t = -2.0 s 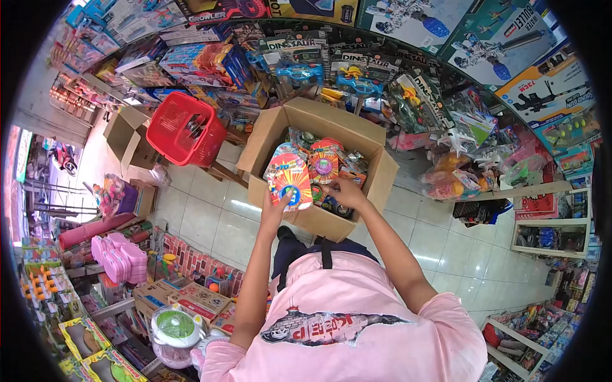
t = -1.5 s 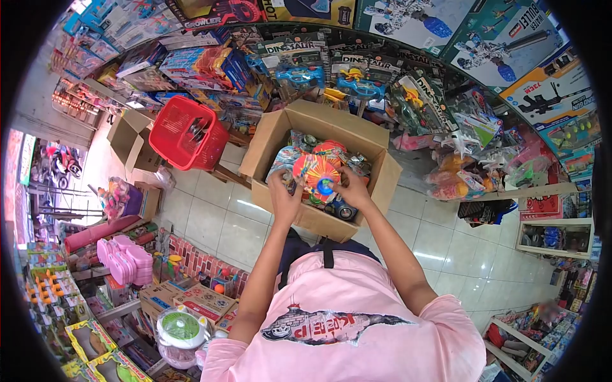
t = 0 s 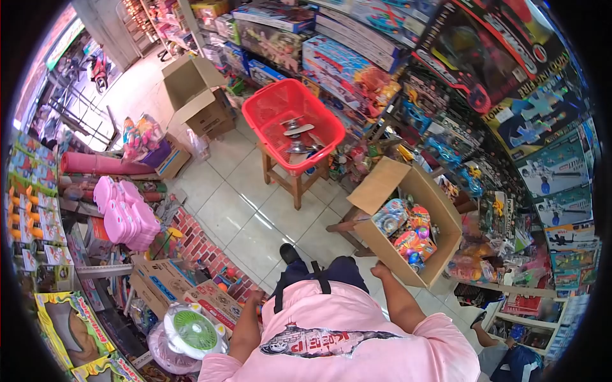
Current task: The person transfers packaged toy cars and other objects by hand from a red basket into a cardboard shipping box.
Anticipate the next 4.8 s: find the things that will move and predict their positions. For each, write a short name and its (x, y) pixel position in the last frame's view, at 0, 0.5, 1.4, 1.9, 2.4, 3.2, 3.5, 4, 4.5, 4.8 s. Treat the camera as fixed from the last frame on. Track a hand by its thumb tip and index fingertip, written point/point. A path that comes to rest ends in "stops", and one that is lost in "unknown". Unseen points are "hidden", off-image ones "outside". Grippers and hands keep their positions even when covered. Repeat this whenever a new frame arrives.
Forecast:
blue carded silver yo-yo pack: hidden hidden (295, 131) (295, 145) (298, 137) (265, 147) (258, 156) (247, 194) (276, 220) (316, 221)
blue carded silver yo-yo pack: (291, 122) (291, 122) (291, 122) (291, 122) (291, 122) (290, 123) (290, 115) (289, 164) (327, 217) (361, 227)
left hand: (265, 290)/(265, 294) (256, 271)/(256, 275) (283, 122)/(283, 123) (296, 148)/(290, 155) (291, 125)/(289, 135) (258, 145)/(257, 147) (251, 153)/(252, 155) (240, 190)/(242, 192) (276, 222)/(272, 209) (318, 227)/(314, 211)
right hand: (370, 268)/(378, 261) (325, 222)/(327, 225) (305, 129)/(303, 131) (295, 143)/(298, 138) (296, 133)/(298, 135) (288, 123)/(286, 115) (289, 114)/(290, 110) (288, 157)/(293, 145) (329, 216)/(335, 203) (369, 228)/(375, 217)

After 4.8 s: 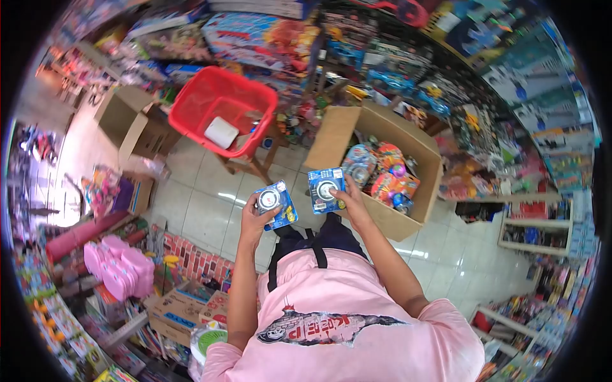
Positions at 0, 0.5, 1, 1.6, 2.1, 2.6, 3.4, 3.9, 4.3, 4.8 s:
blue carded silver yo-yo pack: (274, 205) (366, 189) (391, 184) (399, 184) (390, 170) (367, 170) (363, 168) (363, 168) hidden hidden
blue carded silver yo-yo pack: (327, 190) (404, 193) (397, 188) (409, 191) (407, 192) (407, 192) (407, 192) hidden hidden hidden
left hand: (279, 209)/(270, 195) (367, 195)/(362, 181) (392, 181)/(386, 172) (402, 182)/(394, 171) (390, 167)/(383, 158) (370, 160)/(365, 150) (260, 231)/(257, 231) (227, 271)/(233, 274) (212, 242)/(215, 246) (175, 192)/(177, 196)
right hand: (332, 191)/(336, 176) (414, 192)/(413, 187) (414, 184)/(414, 185) (414, 197)/(415, 188) (399, 177)/(407, 162) (379, 168)/(381, 159) (308, 204)/(306, 201) (321, 224)/(325, 229) (281, 202)/(286, 206) (260, 168)/(264, 173)

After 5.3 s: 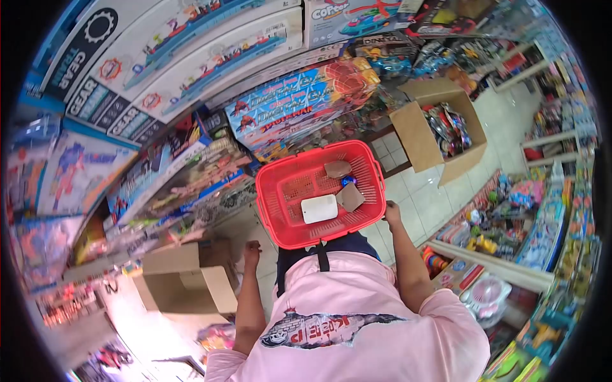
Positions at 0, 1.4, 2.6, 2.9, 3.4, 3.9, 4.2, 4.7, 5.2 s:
white carded yo-yo pack: (319, 208) (310, 198) (280, 203) (291, 199) (292, 202) (284, 200) (286, 199) (295, 190) (301, 189)
blue carded silver yo-yo pack: (350, 198) (350, 198) (327, 193) (307, 207) (292, 215) (285, 214) (287, 212) (296, 205) (300, 206)
shiny blue yo-yo: (348, 181) (348, 181) (348, 181) (348, 181) (348, 181) (348, 182) (348, 184) (322, 189) (302, 201)
left hand: (256, 242)/(257, 242) (306, 186)/(317, 193) (276, 199)/(280, 192) (282, 186)/(295, 185) (292, 206)/(294, 197) (283, 204)/(285, 196) (282, 200)/(284, 194) (292, 193)/(292, 186) (291, 196)/(291, 180)
right hand: (384, 203)/(381, 204) (314, 220)/(314, 215) (332, 207)/(334, 199) (314, 230)/(316, 229) (312, 235)/(309, 230) (346, 189)/(357, 182) (350, 190)/(353, 188) (331, 193)/(332, 198) (310, 203)/(316, 207)

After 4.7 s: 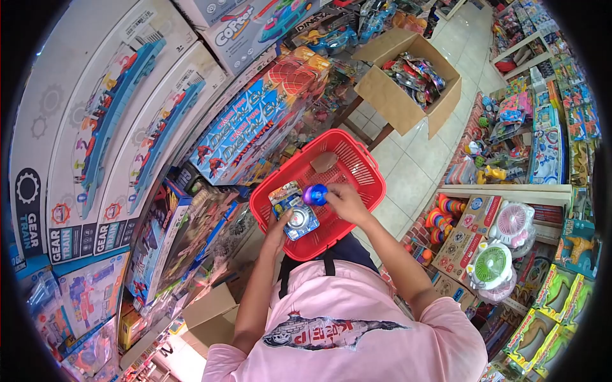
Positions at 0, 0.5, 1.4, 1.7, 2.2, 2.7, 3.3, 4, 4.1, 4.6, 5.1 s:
white carded yo-yo pack: (291, 205) (296, 203) (284, 211) (271, 224) (283, 232) (361, 229) (429, 205) (417, 122) (414, 114) (394, 101) (400, 104)
blue carded silver yo-yo pack: (298, 218) (302, 218) (290, 224) (276, 238) (286, 248) (367, 246) (436, 220) (427, 131) (425, 122) (410, 105) (418, 103)
shiny blue yo-yo: (316, 195) (301, 214) (289, 227) (277, 239) (287, 247) (358, 243) (420, 216) (413, 133) (412, 124) (399, 112) (409, 112)
gray-backed carded yo-yo pack: (324, 161) (324, 161) (323, 163) (326, 171) (344, 214) (412, 221) (461, 222) (472, 135) (470, 120) (410, 70) (393, 78)
left hand: (289, 210)/(286, 201) (289, 215)/(283, 195) (271, 229)/(270, 206) (260, 244)/(260, 218) (271, 251)/(273, 221) (349, 247)/(343, 217) (420, 205)/(416, 195) (413, 120)/(406, 115) (410, 112)/(403, 107) (393, 101)/(380, 100) (402, 108)/(388, 109)
right hand: (326, 196)/(329, 200) (309, 215)/(317, 215) (320, 158)/(333, 164) (326, 173)/(336, 170) (351, 219)/(348, 204) (437, 213)/(411, 207) (465, 221)/(460, 210) (474, 134)/(467, 128) (470, 120)/(465, 113) (410, 79)/(404, 65) (394, 85)/(381, 72)

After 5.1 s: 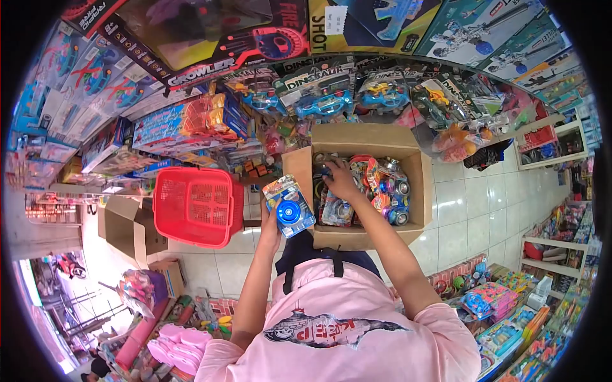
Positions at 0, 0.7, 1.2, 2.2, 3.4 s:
white carded yo-yo pack: (285, 199) (317, 204) (303, 213) (306, 210) (345, 198)
blue carded silver yo-yo pack: (292, 212) (327, 221) (312, 225) (336, 200) hidden
shiny blue yo-yo: (288, 212) (343, 196) (324, 187) hidden hidden
left hand: (274, 203)/(274, 194) (312, 207)/(307, 198) (297, 216)/(291, 209) (304, 212)/(295, 202) (347, 208)/(335, 191)
right hand: (327, 180)/(325, 159) (342, 206)/(344, 192) (325, 194)/(328, 178) (338, 218)/(340, 193) (355, 208)/(361, 193)

